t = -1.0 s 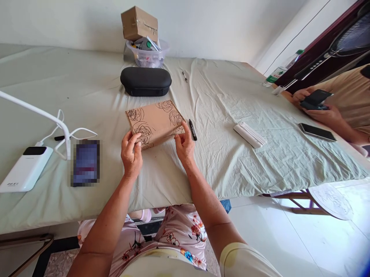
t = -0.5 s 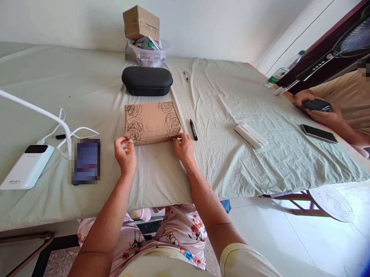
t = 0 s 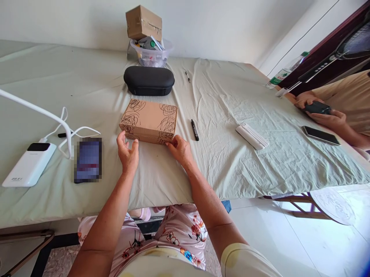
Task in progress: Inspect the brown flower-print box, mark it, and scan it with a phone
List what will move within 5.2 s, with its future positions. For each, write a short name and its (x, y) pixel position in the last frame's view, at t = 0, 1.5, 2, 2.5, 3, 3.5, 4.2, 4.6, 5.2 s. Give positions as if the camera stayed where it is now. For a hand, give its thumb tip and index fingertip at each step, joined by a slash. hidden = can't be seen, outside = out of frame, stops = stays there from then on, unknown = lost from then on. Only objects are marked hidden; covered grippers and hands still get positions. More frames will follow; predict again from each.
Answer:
brown flower-print cardboard box: (149, 122) (150, 121) (149, 121) (149, 120) (151, 119) (152, 118) (157, 116) (154, 117) (145, 119)
left hand: (136, 138)/(125, 132) (153, 144)/(145, 132) (147, 143)/(139, 131) (142, 142)/(134, 130) (141, 140)/(132, 129) (139, 140)/(131, 130) (142, 140)/(136, 132) (143, 142)/(134, 133) (159, 146)/(122, 129)
right hand: (167, 143)/(173, 145) (169, 139)/(174, 123) (171, 136)/(175, 126) (171, 136)/(173, 130) (173, 135)/(174, 131) (173, 135)/(175, 130) (159, 144)/(163, 145) (158, 147)/(164, 152) (157, 152)/(156, 154)

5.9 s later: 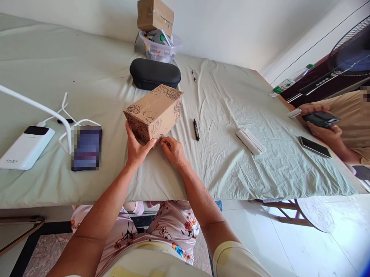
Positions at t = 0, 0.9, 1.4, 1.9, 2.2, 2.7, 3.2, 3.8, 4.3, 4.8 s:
brown flower-print cardboard box: (154, 114) (156, 115) (156, 122) (155, 123) (154, 122) (145, 122) (151, 120) (154, 117) (156, 118) (157, 118)
left hand: (156, 139)/(127, 119) (125, 131)/(135, 117) (133, 132)/(129, 115) (144, 132)/(132, 119) (141, 130)/(129, 121) (132, 128)/(118, 116) (150, 137)/(147, 124) (157, 141)/(153, 129) (150, 138)/(152, 134) (147, 136)/(149, 133)
right hand: (162, 143)/(159, 144) (186, 130)/(185, 127) (186, 130)/(185, 129) (184, 129)/(186, 136) (182, 129)/(184, 137) (166, 141)/(169, 148) (157, 148)/(157, 150) (162, 142)/(160, 134) (177, 131)/(175, 128) (178, 131)/(178, 127)

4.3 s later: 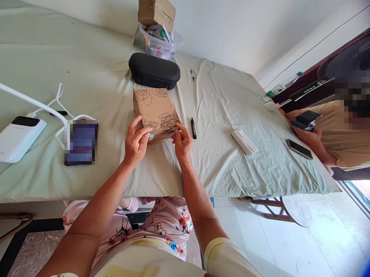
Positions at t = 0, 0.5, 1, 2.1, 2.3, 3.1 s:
brown flower-print cardboard box: (156, 114) (156, 114) (156, 115) (154, 114) (154, 114) (149, 108)
left hand: (149, 133)/(151, 130) (145, 131)/(147, 129) (145, 130)/(144, 128) (143, 130)/(141, 128) (142, 129)/(141, 128) (134, 126)/(127, 125)

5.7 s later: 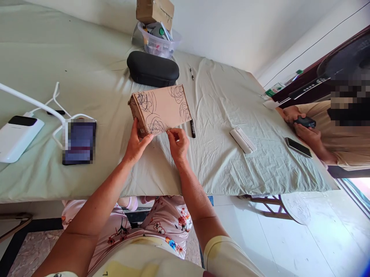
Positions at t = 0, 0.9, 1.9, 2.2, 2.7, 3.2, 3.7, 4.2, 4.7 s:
brown flower-print cardboard box: (160, 110) (157, 113) (152, 116) (152, 117) (146, 115) (148, 112) (152, 112) (150, 113) (141, 111)
left hand: (152, 134)/(142, 115) (127, 124)/(136, 115) (131, 122)/(130, 110) (130, 122)/(130, 113) (121, 122)/(125, 117) (136, 124)/(123, 111) (150, 132)/(123, 113) (147, 133)/(118, 113) (137, 131)/(112, 114)
right hand: (168, 130)/(168, 134) (183, 126)/(187, 124) (179, 127)/(180, 121) (179, 127)/(180, 121) (172, 128)/(173, 126) (177, 126)/(177, 125) (164, 131)/(178, 121) (169, 129)/(176, 125) (162, 135)/(167, 140)

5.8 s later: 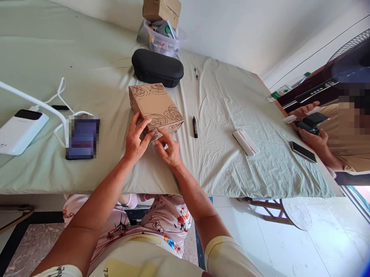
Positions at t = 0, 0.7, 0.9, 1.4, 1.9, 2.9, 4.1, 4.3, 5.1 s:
brown flower-print cardboard box: (155, 110) (156, 111) (156, 111) (151, 105) (159, 106) (163, 105) (170, 117) (169, 117) (159, 115)
left hand: (152, 131)/(150, 119) (144, 127)/(146, 120) (140, 125)/(142, 118) (134, 122)/(131, 116) (139, 125)/(134, 121) (164, 139)/(133, 115) (157, 143)/(141, 111) (154, 143)/(139, 109) (129, 124)/(133, 110)
right hand: (155, 141)/(154, 129) (171, 130)/(176, 117) (176, 127)/(177, 122) (176, 127)/(174, 126) (177, 128)/(176, 125) (164, 137)/(167, 132) (193, 126)/(191, 119) (198, 126)/(197, 119) (188, 124)/(185, 127)

